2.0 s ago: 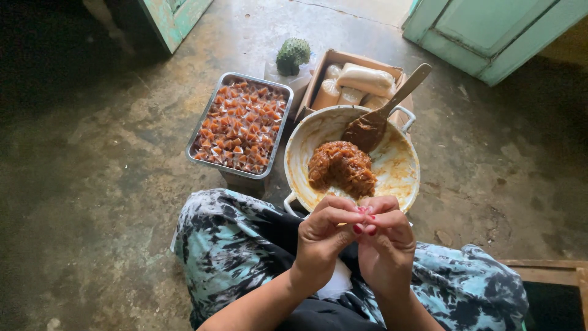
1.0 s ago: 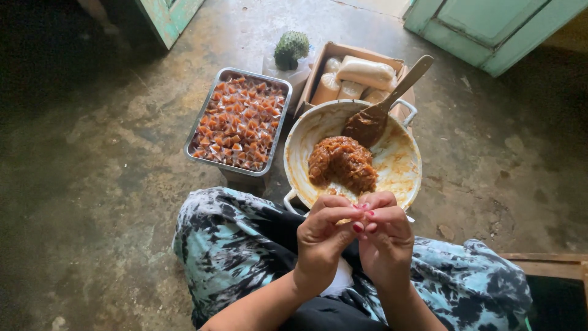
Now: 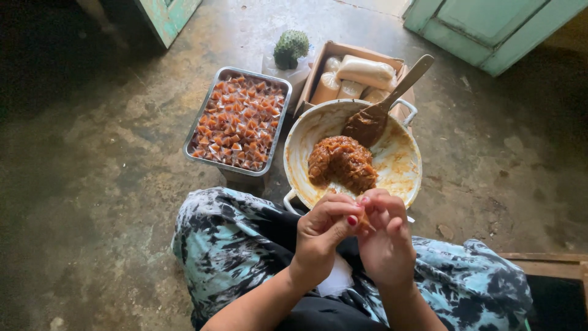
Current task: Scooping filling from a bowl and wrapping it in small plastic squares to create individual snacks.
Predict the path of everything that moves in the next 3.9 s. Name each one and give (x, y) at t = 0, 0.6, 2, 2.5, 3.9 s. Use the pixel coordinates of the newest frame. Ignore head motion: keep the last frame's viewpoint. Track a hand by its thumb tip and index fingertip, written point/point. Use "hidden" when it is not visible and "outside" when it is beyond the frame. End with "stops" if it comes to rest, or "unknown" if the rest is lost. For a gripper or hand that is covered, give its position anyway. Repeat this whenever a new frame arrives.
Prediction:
small plastic-wrapped snack: (364, 222) (364, 218) (348, 200) (359, 207) hidden
small metal spoon: (411, 219) (411, 219) (411, 219) (411, 219) (381, 206)
left hand: (355, 220)/(360, 215) (360, 226)/(359, 217) (341, 201)/(344, 190) (354, 210)/(355, 201) (286, 130)/(284, 119)
right hand: (400, 220)/(375, 205) (370, 225)/(370, 221) (360, 199)/(359, 196) (370, 209)/(364, 205) (394, 214)/(400, 205)

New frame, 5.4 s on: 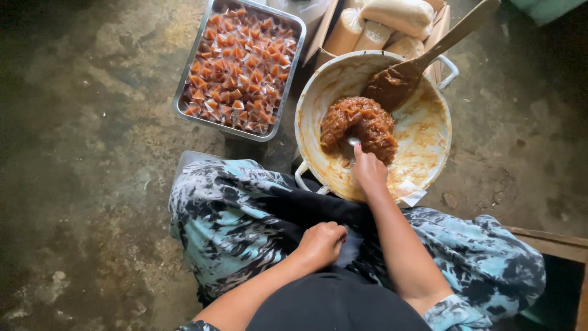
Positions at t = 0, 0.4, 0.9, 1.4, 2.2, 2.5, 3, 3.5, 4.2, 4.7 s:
small metal spoon: (356, 144) (360, 138) (356, 141) (357, 151) (355, 152) (360, 146) (355, 153) (363, 148) (354, 155) (341, 159)
right hand: (355, 163)/(358, 145) (365, 164)/(365, 140) (368, 163)/(359, 140) (364, 168)/(361, 153) (377, 171)/(360, 152) (379, 167)/(364, 146) (370, 163)/(358, 155) (368, 168)/(365, 152) (371, 173)/(360, 157) (355, 171)/(345, 161)

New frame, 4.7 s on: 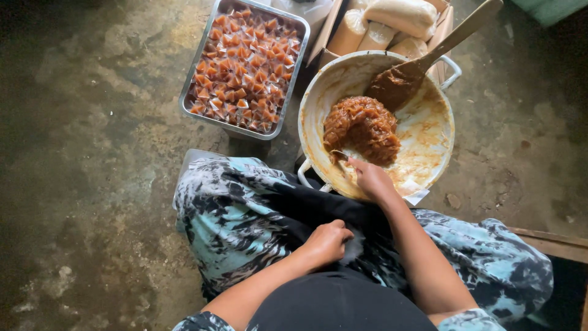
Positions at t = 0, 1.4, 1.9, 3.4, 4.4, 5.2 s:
small metal spoon: (344, 157) (342, 160) (348, 166) (369, 177) (383, 214) (395, 216)
clear plastic square wrapper with filling: hidden hidden hidden (332, 224) (371, 202) (379, 204)
left hand: (343, 239)/(349, 240) (348, 241)/(352, 244) (346, 241)/(353, 243) (330, 228)/(334, 213) (369, 214)/(363, 177) (374, 218)/(370, 177)
right hand: (357, 169)/(348, 160) (351, 173)/(342, 165) (361, 182)/(350, 171) (381, 195)/(374, 179) (390, 229)/(382, 217) (396, 231)/(393, 223)

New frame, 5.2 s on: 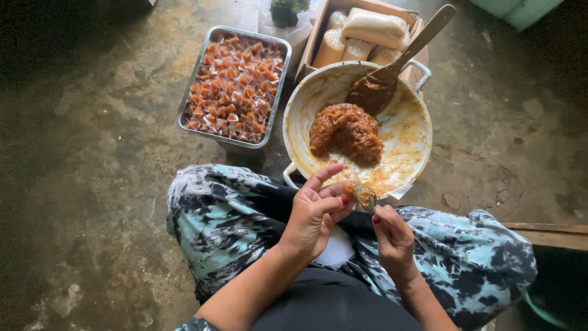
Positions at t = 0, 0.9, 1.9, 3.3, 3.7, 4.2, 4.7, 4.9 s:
small metal spoon: (371, 205) (389, 173) (406, 185) stops
clear plastic square wrapper with filling: (350, 190) (330, 189) (348, 193) (370, 187) (381, 193) (388, 202) (384, 205) (389, 208)
left hand: (345, 203)/(341, 167) (324, 198)/(320, 169) (333, 193)/(332, 175) (367, 192)/(368, 176) (373, 195)/(372, 182) (378, 200)/(383, 190) (379, 201)/(382, 190) (382, 205)/(384, 190)
right hand: (374, 219)/(370, 212) (397, 184)/(396, 183) (358, 194)/(358, 187) (377, 205)/(383, 196) (391, 204)/(394, 199) (395, 209)/(388, 180) (404, 200)/(371, 169) (405, 200)/(372, 166)

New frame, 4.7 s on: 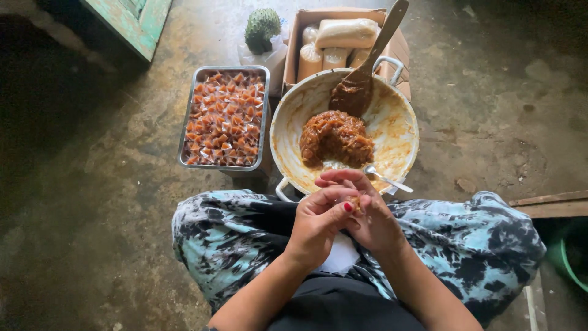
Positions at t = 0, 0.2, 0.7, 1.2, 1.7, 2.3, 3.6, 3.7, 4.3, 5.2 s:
clear plastic square wrapper with filling: (356, 205) (358, 208) (349, 194) (349, 199) (343, 184) (347, 186) (337, 188) (337, 189) (338, 189) (344, 191)
left hand: (351, 202)/(355, 190) (352, 206)/(353, 190) (339, 191)/(345, 178) (341, 188)/(346, 188) (329, 182)/(333, 172) (336, 182)/(339, 174) (327, 190)/(329, 179) (326, 191)/(329, 179) (328, 189)/(333, 179) (333, 190)/(339, 182)
right hand: (369, 198)/(339, 173) (367, 198)/(338, 170) (358, 195)/(360, 192) (360, 187)/(358, 193) (358, 198)/(357, 172) (351, 192)/(351, 178) (495, 239)/(514, 225) (501, 231)/(513, 221) (444, 227)/(446, 229) (430, 229)/(427, 231)

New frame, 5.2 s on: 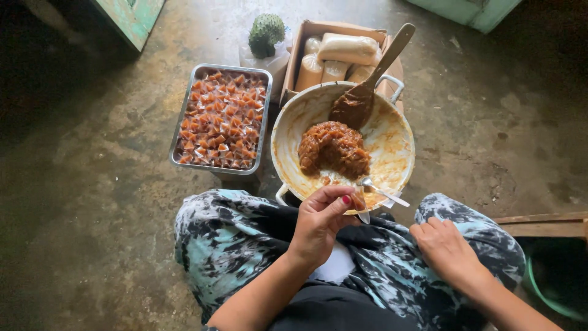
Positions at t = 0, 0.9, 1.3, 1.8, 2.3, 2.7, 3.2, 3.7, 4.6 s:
clear plastic square wrapper with filling: (358, 201) (364, 204) (365, 205) (365, 198) (369, 206) (371, 208) (375, 208) (373, 201) (354, 188)
left hand: (348, 200)/(352, 193) (352, 203)/(358, 196) (353, 203)/(358, 194) (356, 201)/(358, 193) (360, 211)/(362, 202) (365, 214)/(368, 206) (366, 210)/(369, 204) (365, 210)/(366, 199) (347, 189)/(350, 176)
right hand: (423, 243)/(420, 244) (381, 226)/(381, 212) (370, 216)/(371, 201) (375, 207)/(374, 199) (378, 214)/(378, 207) (380, 218)/(378, 211) (390, 217)/(383, 206) (383, 209)/(379, 206) (360, 193)/(363, 175)

